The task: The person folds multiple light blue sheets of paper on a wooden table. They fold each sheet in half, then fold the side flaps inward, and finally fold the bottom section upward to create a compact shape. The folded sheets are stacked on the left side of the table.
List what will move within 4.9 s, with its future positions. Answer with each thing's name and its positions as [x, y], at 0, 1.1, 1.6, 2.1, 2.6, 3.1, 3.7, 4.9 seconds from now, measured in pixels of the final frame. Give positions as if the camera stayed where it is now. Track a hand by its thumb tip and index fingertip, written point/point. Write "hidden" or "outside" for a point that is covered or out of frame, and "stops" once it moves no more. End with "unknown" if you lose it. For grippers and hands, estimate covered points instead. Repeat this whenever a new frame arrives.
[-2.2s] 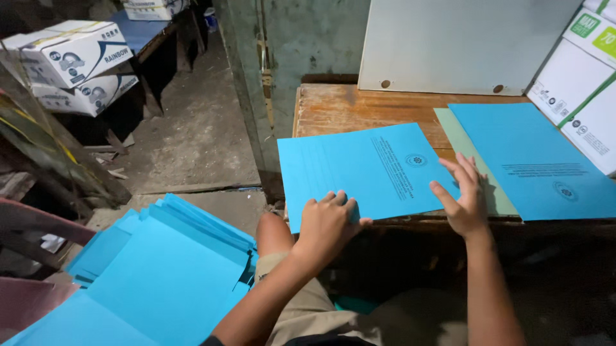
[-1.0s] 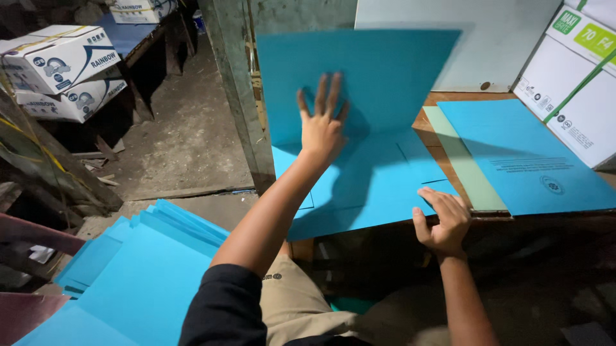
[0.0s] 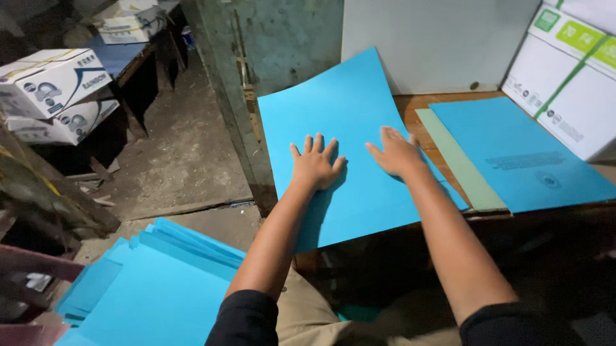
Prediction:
light blue paper folder: [346, 156] [369, 135] stops
left hand: [343, 158]/[335, 142] [342, 157]/[345, 143] [332, 152]/[332, 140] [329, 156]/[325, 125] [335, 156]/[334, 132] [287, 171]/[298, 162] [324, 188]/[305, 172] [394, 197]/[380, 173]
right hand: [366, 144]/[382, 131] [416, 142]/[418, 137] [417, 140]/[424, 143] [416, 144]/[425, 143] [418, 142]/[426, 143] [416, 141]/[423, 144] [418, 144]/[428, 141] [459, 155]/[445, 146]

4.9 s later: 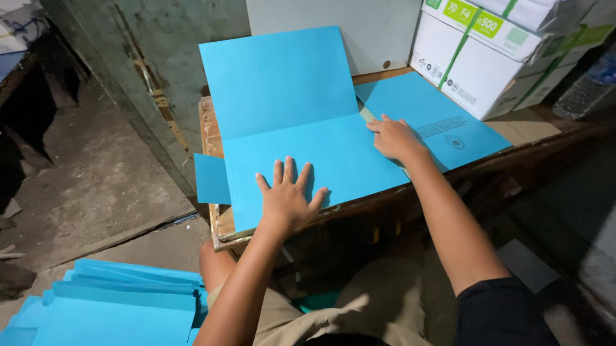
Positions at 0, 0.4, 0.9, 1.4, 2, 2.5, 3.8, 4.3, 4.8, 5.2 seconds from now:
light blue paper folder: [295, 129] [292, 129] [292, 129] [283, 123] [282, 125] [283, 125] [293, 142] [296, 151] [301, 147] [306, 156]
left hand: [324, 188]/[308, 166] [324, 187]/[308, 166] [316, 176]/[306, 161] [304, 166]/[305, 161] [295, 206]/[296, 182] [298, 206]/[298, 183] [338, 237]/[325, 205] [345, 297]/[332, 242] [310, 279]/[333, 251] [316, 283]/[335, 258]
right hand: [380, 133]/[367, 127] [403, 165]/[390, 160] [365, 192]/[358, 181] [365, 195]/[363, 188] [282, 240]/[293, 197] [375, 190]/[393, 166] [340, 222]/[336, 220] [349, 224]/[349, 235] [378, 199]/[402, 217] [372, 212]/[376, 208]

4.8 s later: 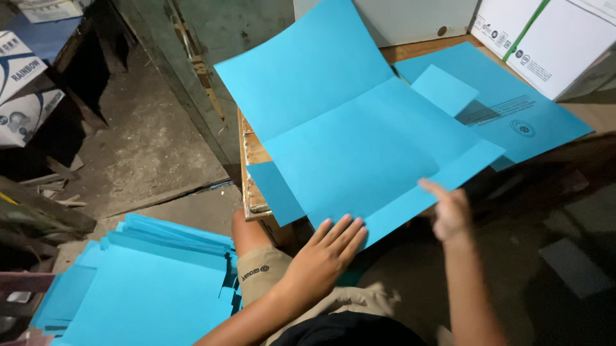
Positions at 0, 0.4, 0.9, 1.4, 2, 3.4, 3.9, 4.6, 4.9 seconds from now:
light blue paper folder: [342, 120] [347, 131] [352, 140] [350, 209] [193, 216] [95, 318] stops
light blue paper folder: [496, 101] [496, 101] [496, 101] [496, 101] [496, 101] [496, 101] [491, 103] [365, 131] [355, 142]
left hand: [339, 257]/[365, 232] [344, 262]/[367, 240] [331, 319]/[348, 292] [237, 176]/[210, 149] [93, 268]/[86, 257] [249, 221]/[243, 196] [346, 170]/[339, 146] [352, 179]/[338, 160] [341, 197]/[335, 175]
right hand: [419, 183]/[445, 204] [412, 196]/[416, 192] [457, 180]/[462, 168] [476, 192]/[486, 188] [363, 187]/[371, 179] [250, 181]/[250, 181] [434, 123]/[451, 117] [408, 134]/[411, 143] [412, 133]/[414, 142]

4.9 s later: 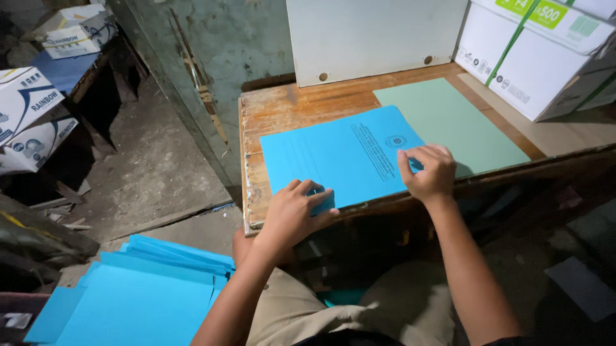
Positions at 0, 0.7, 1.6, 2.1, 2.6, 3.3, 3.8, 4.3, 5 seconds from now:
light blue paper folder: [346, 161] [339, 164] [335, 147] [319, 137] [319, 139] [320, 141] [324, 141] [320, 139] [317, 141]
left hand: [336, 213]/[330, 193] [331, 217]/[327, 200] [297, 109]/[296, 108] [310, 154]/[289, 134] [312, 156]/[290, 137] [314, 155]/[292, 132] [295, 162]/[294, 151] [298, 157]/[283, 151] [279, 220]/[257, 193]
right hand: [401, 153]/[403, 161] [404, 155]/[404, 160] [353, 184]/[353, 171] [346, 178]/[365, 154] [377, 138]/[396, 126] [403, 176]/[424, 173] [359, 167]/[377, 146] stops

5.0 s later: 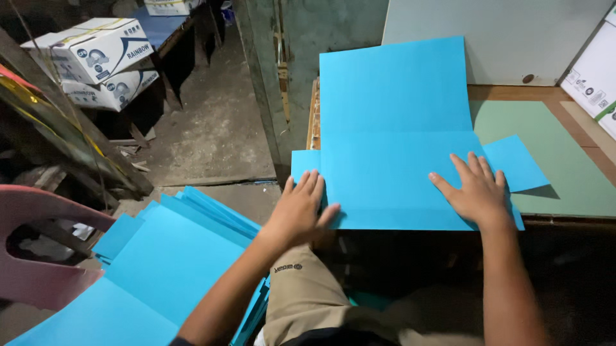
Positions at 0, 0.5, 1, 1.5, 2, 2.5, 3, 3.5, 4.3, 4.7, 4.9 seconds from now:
light blue paper folder: [399, 137] [398, 139] [397, 139] [409, 108] [407, 112] [411, 113] [412, 114] [410, 112] [406, 110] [406, 111] [411, 112]
left hand: [337, 207]/[321, 175] [353, 168]/[329, 153] [370, 234]/[369, 191] [371, 182]/[380, 157] [375, 203]/[376, 199] [377, 236]/[381, 198] [418, 239]/[398, 191] [447, 241]/[440, 187] [360, 215]/[362, 179] [393, 222]/[360, 178] [474, 242]/[438, 186]
right hand: [433, 176]/[451, 156] [428, 175]/[453, 158] [426, 168]/[455, 155] [409, 159]/[422, 145] [402, 211]/[412, 196] [387, 220]/[401, 186] [474, 205]/[499, 187] [484, 201]/[499, 187] [350, 210]/[364, 180] [478, 208]/[484, 187] [477, 204]/[487, 186]

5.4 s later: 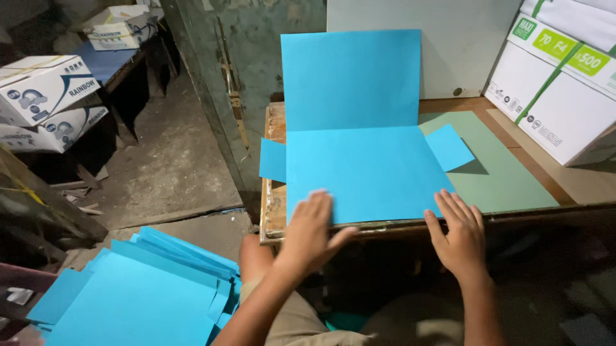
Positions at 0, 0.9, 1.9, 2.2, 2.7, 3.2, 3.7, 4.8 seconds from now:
light blue paper folder: [355, 131] [348, 123] [347, 125] [357, 158] [370, 184] [362, 187] [363, 189] [369, 193]
left hand: [358, 232]/[332, 199] [333, 183]/[300, 156] [333, 185]/[299, 158] [387, 238]/[347, 237] [355, 206]/[342, 172] [358, 208]/[342, 179] [359, 208]/[342, 180] [342, 206]/[327, 178]
right hand: [426, 214]/[434, 197] [401, 162]/[429, 156] [401, 208]/[414, 186] [423, 205]/[442, 184] [446, 192]/[452, 165] [328, 150]/[343, 137] [342, 155]/[358, 140] [473, 236]/[491, 216]

